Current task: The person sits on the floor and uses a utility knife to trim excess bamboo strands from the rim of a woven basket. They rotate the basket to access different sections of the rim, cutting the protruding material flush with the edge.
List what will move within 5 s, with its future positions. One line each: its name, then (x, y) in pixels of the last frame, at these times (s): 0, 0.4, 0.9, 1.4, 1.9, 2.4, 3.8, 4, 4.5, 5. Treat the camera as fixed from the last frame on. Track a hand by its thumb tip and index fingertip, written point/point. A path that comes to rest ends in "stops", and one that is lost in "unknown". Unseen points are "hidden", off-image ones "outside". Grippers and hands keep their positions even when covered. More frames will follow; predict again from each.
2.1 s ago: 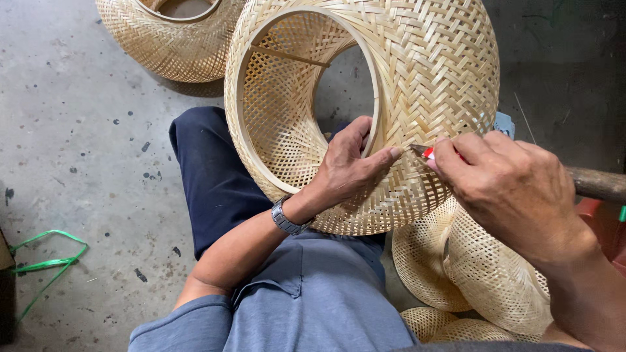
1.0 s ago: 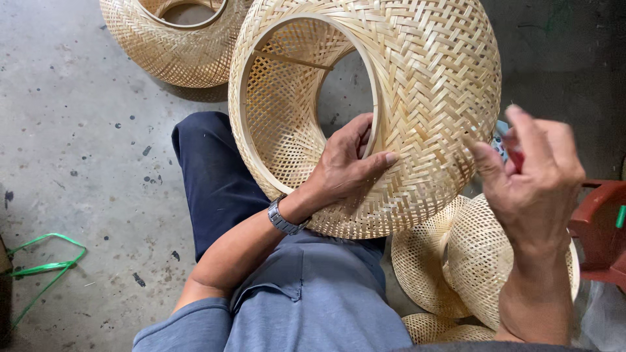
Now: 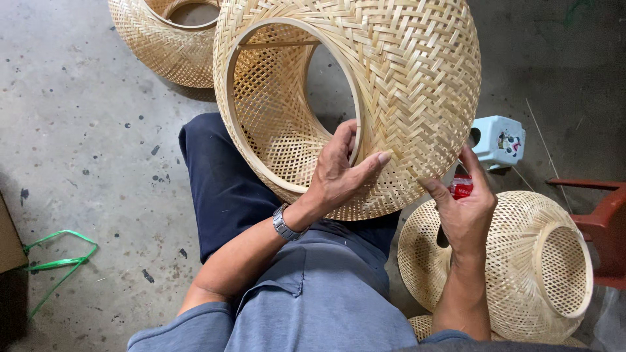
round woven bamboo basket: (347, 93) (351, 90) (354, 95) (345, 87) (344, 86) (351, 88) (368, 107) (369, 108) (370, 105) (363, 105)
wooden-handled knife with red and white piece: (454, 205) (451, 214) (496, 216) (479, 185) (487, 187) (480, 182) (512, 196) (511, 195) (514, 193) (515, 202)
left hand: (386, 152)/(377, 122) (360, 124)/(368, 127) (363, 114)/(381, 93) (375, 117)/(387, 89) (378, 120)/(391, 93) (377, 63)/(392, 57) (388, 167)/(392, 130) (390, 171)/(393, 136) (391, 174)/(396, 137) (389, 163)/(392, 134)
right hand: (422, 179)/(460, 142) (419, 189)/(461, 155) (502, 180)/(504, 148) (417, 160)/(436, 106) (416, 149)/(413, 109) (495, 124)/(509, 94) (430, 184)/(443, 170) (432, 183)/(442, 167) (448, 185)/(455, 179) (435, 180)/(446, 180)

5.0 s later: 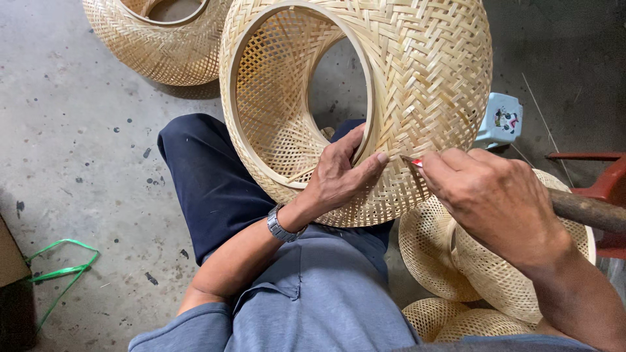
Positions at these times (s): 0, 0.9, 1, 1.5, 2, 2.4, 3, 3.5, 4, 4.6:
round woven bamboo basket: (356, 96) (351, 94) (350, 94) (353, 96) (352, 96) (350, 95) (347, 95) (346, 78) (349, 94) (349, 93)
wooden-handled knife with red and white piece: (516, 192) (520, 179) (519, 184) (517, 192) (519, 181) (519, 180) (511, 190) (511, 186) (479, 183) (461, 196)
left hand: (385, 156)/(388, 125) (385, 154)/(388, 126) (385, 155)/(387, 126) (387, 150)/(384, 142) (388, 150)/(384, 141) (388, 151)/(388, 138) (381, 149)/(379, 125) (384, 149)/(378, 117) stops
right hand: (433, 171)/(445, 170) (445, 163)/(458, 167) (444, 162)/(454, 168) (428, 166)/(443, 167) (446, 160)/(449, 161) (446, 157)/(457, 166) (426, 162)/(438, 156) (435, 168)/(441, 141) (422, 171)/(428, 135) (392, 191)/(394, 143)

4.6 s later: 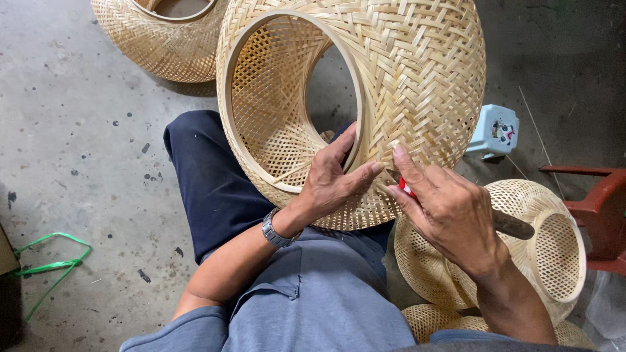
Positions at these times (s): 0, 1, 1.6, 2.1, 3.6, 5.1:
wooden-handled knife with red and white piece: (460, 203) (493, 189) (507, 179) (521, 170) (526, 172) (504, 181)
left hand: (381, 165)/(378, 120) (383, 168)/(382, 123) (378, 160)/(377, 116) (377, 143)/(377, 127) (382, 153)/(370, 98) (385, 149)/(377, 129)
right hand: (392, 197)/(395, 150) (409, 178)/(402, 131) (450, 135)/(440, 109) (459, 135)/(474, 100) (469, 126)/(458, 99) (431, 168)/(434, 140)

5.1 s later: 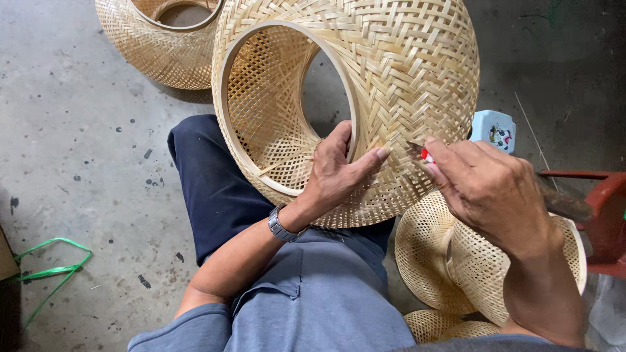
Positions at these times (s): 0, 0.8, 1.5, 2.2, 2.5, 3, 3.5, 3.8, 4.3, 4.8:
round woven bamboo basket: (345, 101) (347, 101) (348, 102) (350, 100) (352, 101) (348, 102) (344, 101) (343, 101) (346, 102) (345, 82)
wooden-handled knife with red and white piece: (499, 181) (511, 182) (512, 175) (513, 174) (514, 171) (513, 171) (514, 176) (512, 183) (519, 182) (505, 181)
left hand: (383, 150)/(375, 131) (385, 160)/(378, 135) (386, 162)/(383, 138) (388, 164)/(379, 128) (390, 164)/(382, 130) (386, 159)/(379, 130) (384, 155)/(380, 125) (384, 152)/(379, 126) (382, 151)/(380, 135) (384, 156)/(376, 103)
right hand: (428, 169)/(430, 142) (418, 174)/(432, 157) (426, 172)/(438, 159) (425, 177)/(432, 158) (437, 177)/(438, 157) (438, 168)/(440, 154) (432, 159)/(436, 157) (430, 157)/(433, 151) (439, 162)/(452, 145) (427, 168)/(427, 139)

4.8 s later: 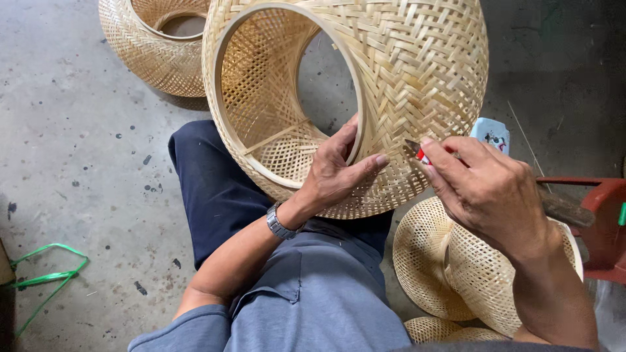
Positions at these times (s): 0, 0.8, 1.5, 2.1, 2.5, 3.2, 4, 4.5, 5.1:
round woven bamboo basket: (344, 88) (343, 102) (344, 104) stops
wooden-handled knife with red and white piece: (499, 183) (486, 183) (501, 166) (502, 192) (499, 188) (500, 193) (505, 189) (507, 181) (506, 190)
left hand: (382, 159)/(375, 108) (381, 153)/(373, 137) (369, 122)/(373, 92) (375, 156)/(378, 137) (378, 158)/(378, 137) (377, 159)/(379, 141) (382, 156)/(378, 148) stops
right hand: (424, 171)/(424, 143) (424, 172)/(421, 146) (436, 150)/(434, 123) (418, 184)/(422, 162) (411, 182)/(413, 159) (423, 170)/(419, 149) (418, 178)/(420, 151) (434, 173)/(428, 150) (428, 166)/(426, 154)

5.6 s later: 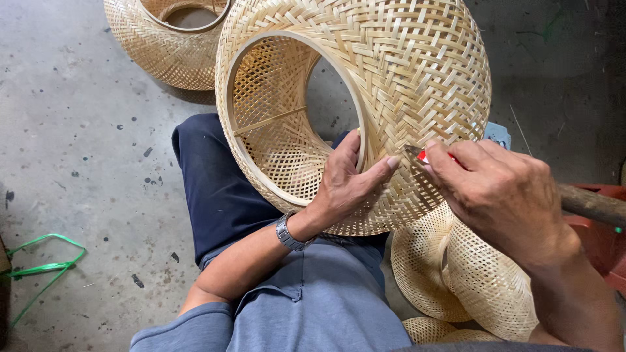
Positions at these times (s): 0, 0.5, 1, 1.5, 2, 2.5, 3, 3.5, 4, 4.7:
wooden-handled knife with red and white piece: (516, 184) (518, 171) (522, 165) (516, 170) (523, 173) (511, 213) (503, 204) (503, 213) (504, 214) (508, 209)
left hand: (394, 160)/(390, 140) (396, 161)/(393, 140) (400, 164)/(393, 141) (396, 159)/(393, 138) (385, 138)/(381, 137) (388, 178)/(375, 151) (391, 183)/(382, 146) (390, 181)/(381, 144) (390, 178)/(380, 141) (389, 180)/(379, 147)
right hand: (433, 171)/(433, 145) (445, 172)/(444, 152) (454, 169)/(461, 158) (443, 161)/(451, 156) (475, 137)/(476, 120) (433, 197)/(436, 181) (436, 197)/(429, 175) (433, 190)/(438, 194) (432, 185)/(435, 189) (431, 191)/(434, 185)

